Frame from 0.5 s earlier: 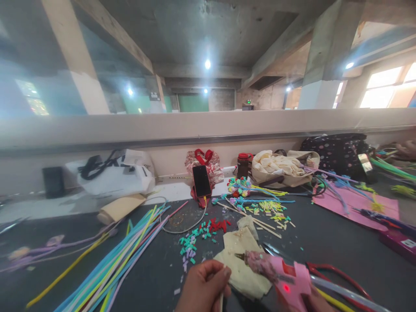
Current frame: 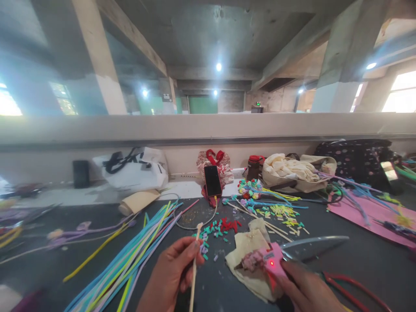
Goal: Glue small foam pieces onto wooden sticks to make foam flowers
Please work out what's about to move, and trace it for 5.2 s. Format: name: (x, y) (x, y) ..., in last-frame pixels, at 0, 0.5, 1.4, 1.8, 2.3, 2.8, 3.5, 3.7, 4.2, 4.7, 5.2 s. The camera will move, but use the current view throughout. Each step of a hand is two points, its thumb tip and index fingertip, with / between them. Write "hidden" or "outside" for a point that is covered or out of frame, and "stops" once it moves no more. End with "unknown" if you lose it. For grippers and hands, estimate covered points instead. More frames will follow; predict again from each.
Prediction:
cream stick with flower tip: (194, 269) (186, 272) (182, 277) (192, 270) (195, 273) (197, 279) (201, 279) (202, 279) (202, 283) (200, 286) (200, 288)
small lilac foam piece: hidden hidden hidden hidden (209, 244) (204, 254) (210, 255) (210, 255) (212, 252) (219, 242) (217, 244)
left hand: (202, 241)/(203, 248) (194, 240)/(195, 243) (190, 238)/(194, 246) (197, 242)/(199, 254) (203, 245)/(203, 259) (206, 251)/(205, 266) (210, 253)/(207, 264) (211, 254)/(207, 266) (213, 257)/(209, 267) (214, 259)/(215, 255) (214, 261)/(216, 256)
right hand: (280, 275)/(280, 285) (269, 269)/(262, 267) (211, 242)/(209, 249) (209, 246)/(206, 247) (213, 249)/(210, 249) (208, 255)/(205, 255) (212, 255)/(215, 260) (213, 259)/(215, 263) (215, 254)/(218, 258) (223, 244)/(224, 247) (221, 246)/(221, 250)

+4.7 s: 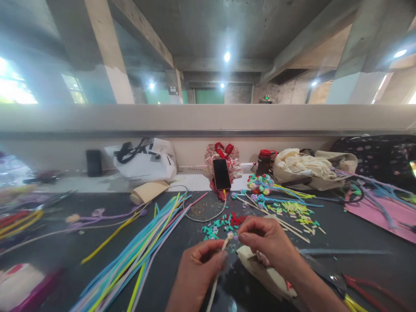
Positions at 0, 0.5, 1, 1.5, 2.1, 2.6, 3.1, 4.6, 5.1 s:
cream stick with flower tip: (216, 279) (216, 281) (218, 280) (216, 280) (215, 281) (212, 270) (218, 244) (183, 280) (195, 285)
small lilac foam piece: (235, 236) (233, 238) (232, 237) (231, 238) (232, 237) (224, 231) (225, 233) (191, 217) (209, 224)
left hand: (230, 254)/(229, 249) (230, 255)/(231, 250) (231, 255)/(232, 251) (228, 254)/(230, 250) (226, 253)/(230, 247) (222, 246)/(223, 244) (221, 247)/(222, 248) (194, 230)/(196, 233) (212, 239)/(210, 249)
right hand: (239, 238)/(241, 242) (237, 240)/(237, 244) (236, 238)/(235, 243) (237, 239)/(236, 245) (239, 237)/(237, 243) (236, 235)/(229, 230) (227, 244)/(225, 247) (210, 276)/(205, 281) (224, 249)/(221, 255)

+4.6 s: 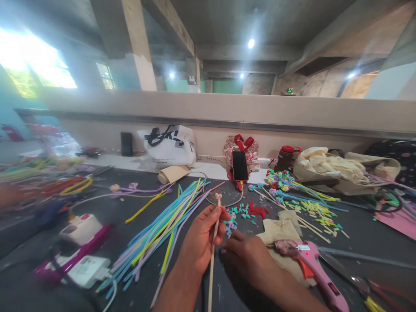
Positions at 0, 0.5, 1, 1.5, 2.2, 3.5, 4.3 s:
pink hot glue gun: (307, 254) (307, 254) (307, 254) (307, 254) (307, 254) (303, 254) (321, 235)
cream stick with flower tip: (213, 247) (222, 254) (235, 239) (236, 239) (235, 240) (279, 257) (285, 271)
small lilac foam piece: (219, 198) (234, 206) (242, 210) (241, 209) (239, 208) hidden hidden
left hand: (222, 208)/(223, 212) (237, 220)/(235, 228) (247, 228)/(243, 234) (247, 226)/(245, 239) (246, 225)/(247, 234) (293, 264)/(289, 272) (290, 278)/(290, 288)
right hand: (230, 252)/(225, 255) (246, 230)/(243, 236) (250, 229)/(249, 225) (248, 229)/(249, 234) (255, 220)/(248, 227) (323, 280)/(330, 288) (341, 254)/(343, 264)

